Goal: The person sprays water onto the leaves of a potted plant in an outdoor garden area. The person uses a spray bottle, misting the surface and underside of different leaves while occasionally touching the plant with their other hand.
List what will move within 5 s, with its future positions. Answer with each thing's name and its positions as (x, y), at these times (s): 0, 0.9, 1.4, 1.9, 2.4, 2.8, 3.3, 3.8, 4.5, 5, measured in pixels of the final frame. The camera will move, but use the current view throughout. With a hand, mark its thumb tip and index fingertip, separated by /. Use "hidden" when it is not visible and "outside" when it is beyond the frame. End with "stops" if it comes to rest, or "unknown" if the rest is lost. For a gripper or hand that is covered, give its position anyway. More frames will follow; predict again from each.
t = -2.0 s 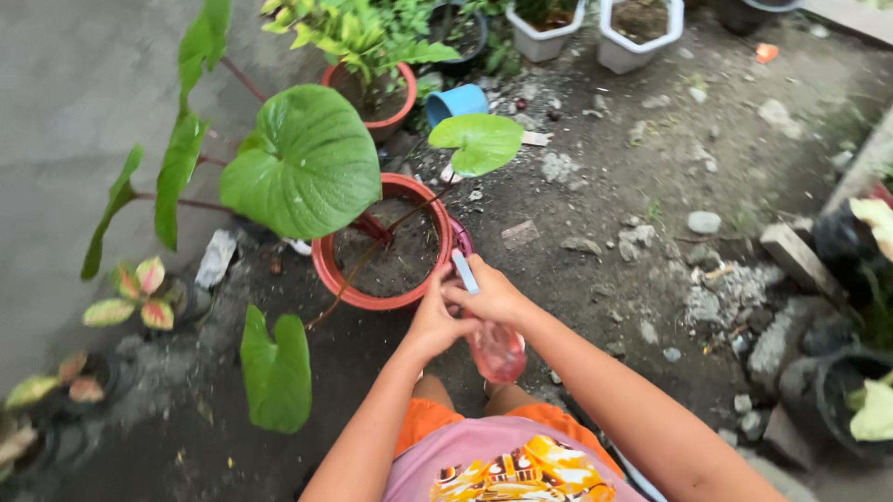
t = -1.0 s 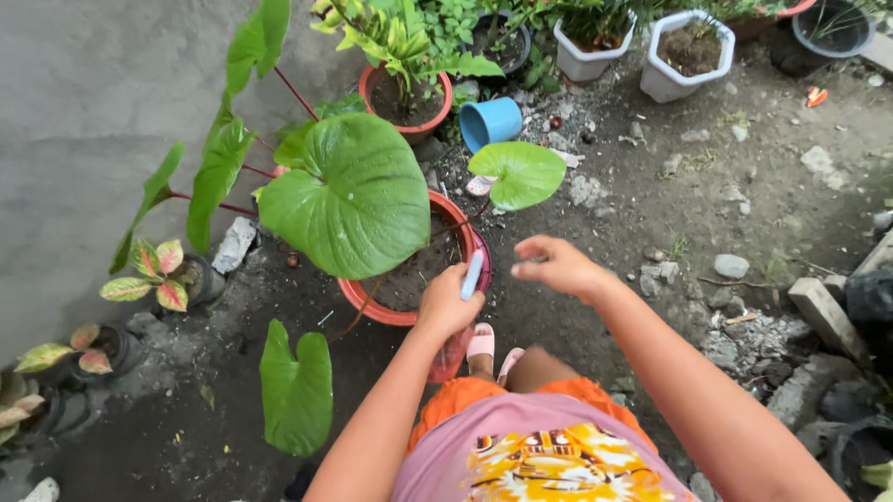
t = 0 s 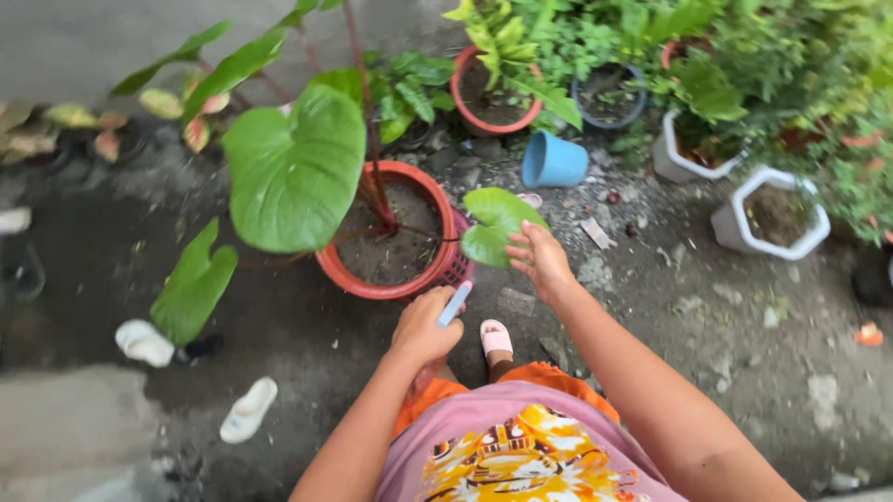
pink spray bottle: (430, 354) (331, 415) (329, 418) (347, 409) (351, 411) (349, 417) (356, 416) (376, 400) (334, 405) (278, 388)
left hand: (452, 323)/(457, 307) (335, 358)/(336, 349) (330, 365)/(330, 354) (352, 358)/(351, 345) (364, 360)/(359, 339) (361, 367)/(357, 353) (370, 359)/(367, 342) (388, 349)/(385, 322) (337, 350)/(332, 334) (267, 339)/(262, 310)
right hand: (527, 225)/(521, 225) (459, 241)/(457, 237) (469, 248)/(470, 244) (466, 256)/(463, 253) (466, 258)/(464, 255) (461, 256)/(458, 253) (463, 256)/(461, 252) (474, 260)/(472, 255) (436, 227)/(430, 225) (357, 216)/(359, 212)

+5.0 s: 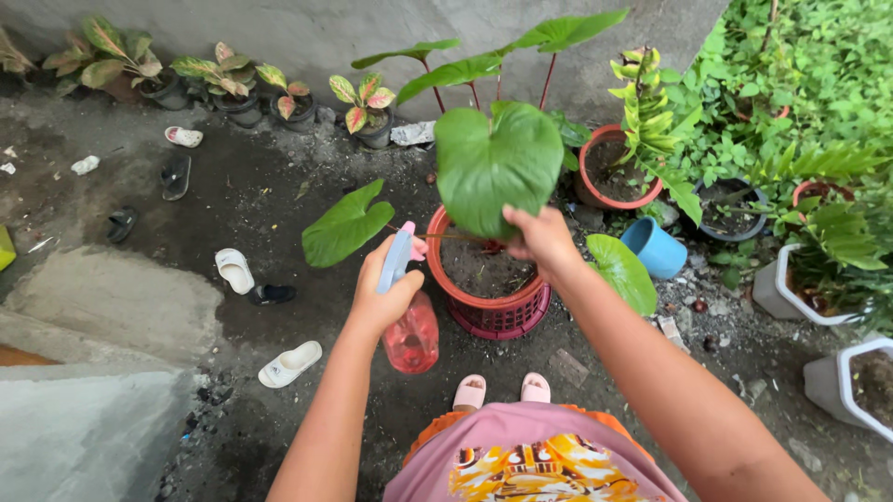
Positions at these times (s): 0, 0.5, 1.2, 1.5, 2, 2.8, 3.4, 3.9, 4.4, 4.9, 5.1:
pink spray bottle: (407, 319) (420, 330) (432, 349) (449, 365) (409, 348) (419, 339) (422, 364) (419, 379) (420, 380) (422, 375) (423, 372)
left hand: (415, 275)/(420, 251) (443, 281)/(448, 257) (459, 300)/(460, 290) (488, 332)/(500, 315) (427, 296)/(429, 276) (441, 285)/(443, 260) (448, 320)/(452, 303) (448, 338)/(452, 328) (442, 336)/(445, 326) (441, 331)/(441, 320) (447, 327)/(447, 311)
right hand: (509, 209)/(506, 208) (619, 256)/(614, 252) (652, 237)/(644, 232) (633, 235)/(622, 233) (640, 233)/(630, 230) (634, 240)/(624, 238) (628, 234)/(618, 233) (625, 230)/(614, 229) (621, 227)/(608, 227) (603, 219)/(591, 217) (580, 212)/(562, 212)

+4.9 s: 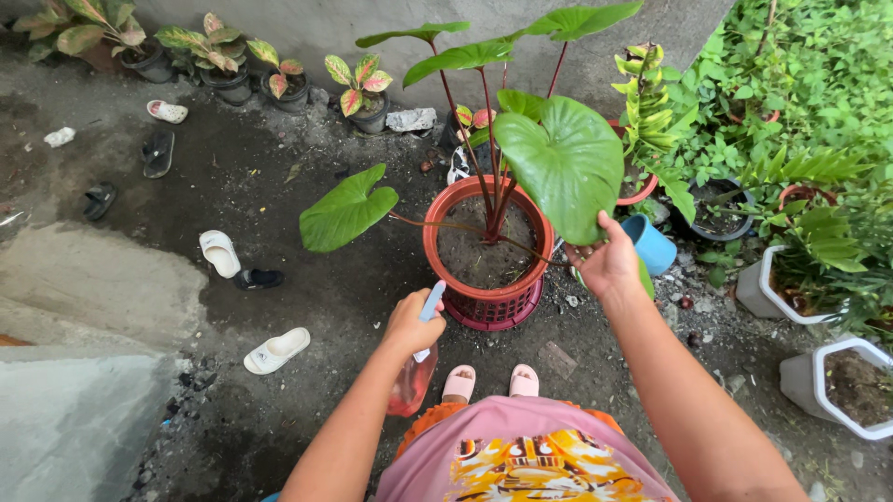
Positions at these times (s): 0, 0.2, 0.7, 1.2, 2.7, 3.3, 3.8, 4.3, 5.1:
pink spray bottle: (414, 364) (416, 362) (434, 363) (456, 365) (513, 372) (512, 369) (500, 327) (515, 338) (442, 347)
left hand: (436, 320)/(435, 309) (441, 316)/(442, 301) (463, 319)/(468, 303) (488, 323)/(494, 308) (544, 322)/(544, 302) (546, 331)/(549, 316) (523, 268)/(476, 257) (437, 266)/(444, 272) (335, 243)/(327, 220)
right hand: (601, 213)/(589, 212) (581, 206)/(562, 205) (593, 240)/(582, 238) (605, 289)/(596, 291) (597, 252)/(582, 249) (602, 245)/(578, 252) (482, 309)/(480, 266) (492, 307)/(486, 278) (420, 325)/(413, 304)

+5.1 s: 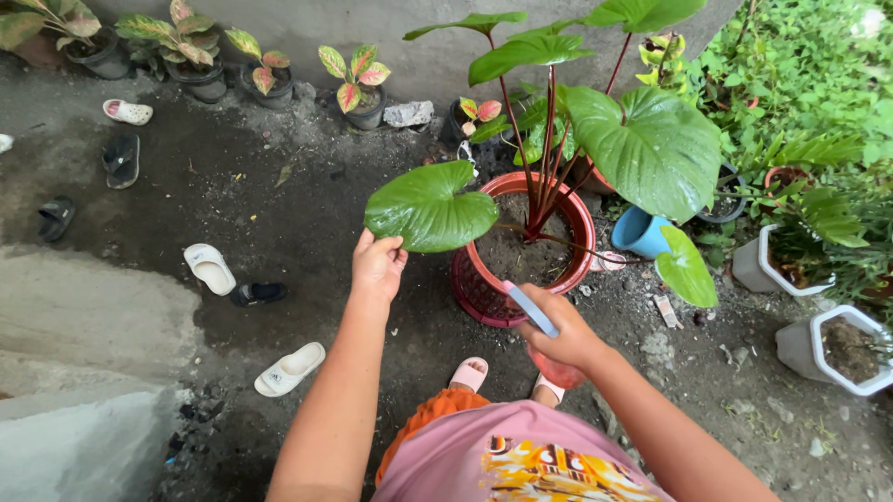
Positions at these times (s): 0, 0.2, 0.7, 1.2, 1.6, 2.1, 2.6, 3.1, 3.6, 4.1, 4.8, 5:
pink spray bottle: (551, 350) (560, 358) (601, 359) (593, 362) (582, 368) (601, 375) (606, 378) (595, 376) (591, 376) (600, 377) (594, 384) (591, 377)
left hand: (399, 240)/(386, 214) (397, 237)/(385, 212) (394, 244)/(381, 227) (352, 247)/(375, 242) (337, 267)/(378, 260) (394, 286)/(413, 280) (402, 292)/(419, 286) (401, 294)/(417, 288) (402, 295)/(418, 289) (407, 291)/(423, 286) (391, 273)/(414, 269) (390, 269)/(409, 264)
right hand: (523, 328)/(513, 306) (532, 330)/(525, 311) (579, 309)/(580, 301) (572, 313)/(574, 306) (557, 326)/(557, 318) (579, 327)/(580, 322) (582, 330)/(585, 324) (570, 330)/(570, 321) (566, 337)/(567, 330) (575, 336)/(576, 328) (571, 345)/(570, 337) (570, 343)/(569, 327)

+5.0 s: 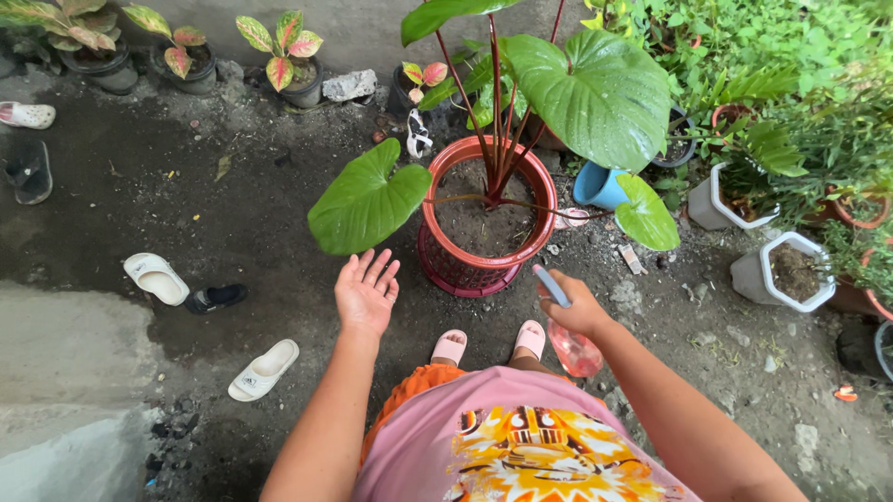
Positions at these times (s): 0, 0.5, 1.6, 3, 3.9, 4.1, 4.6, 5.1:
pink spray bottle: (569, 335) (526, 337) (550, 315) (604, 319) (640, 302) (667, 263) (677, 210) (669, 183)
left hand: (354, 257)/(373, 249) (348, 237)/(338, 226) (349, 232)/(349, 227) (528, 179)/(523, 179) (410, 178)/(399, 176) (402, 186)/(386, 184) (393, 216)/(376, 215) (395, 217)/(380, 215)
right hand: (546, 304)/(543, 290) (503, 326)/(491, 305) (539, 285)/(529, 257) (600, 296)/(594, 274) (620, 264)/(614, 256) (652, 225)/(639, 206) (646, 176)/(634, 164) (652, 143)/(644, 120)

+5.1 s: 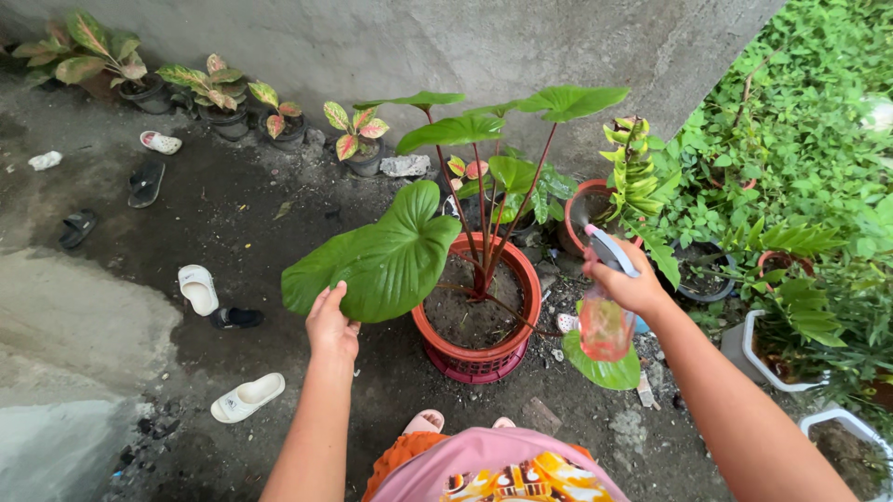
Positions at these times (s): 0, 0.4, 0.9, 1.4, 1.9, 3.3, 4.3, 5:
pink spray bottle: (604, 311) (611, 320) (578, 361) (568, 399) (559, 415) (568, 430) (560, 444) (563, 435)
left hand: (341, 285)/(335, 281) (343, 283)/(337, 279) (342, 284)/(336, 280) (346, 285)/(339, 280) (346, 295)/(341, 293) (349, 295)/(344, 291) (358, 288)/(351, 284) (360, 289)/(353, 285)
right hand: (592, 269)/(587, 246) (605, 277)/(602, 268) (563, 320)/(559, 309) (546, 361)/(539, 347) (534, 376)/(528, 366) (542, 389)/(544, 381) (532, 401)/(533, 392) (541, 390)/(542, 382)

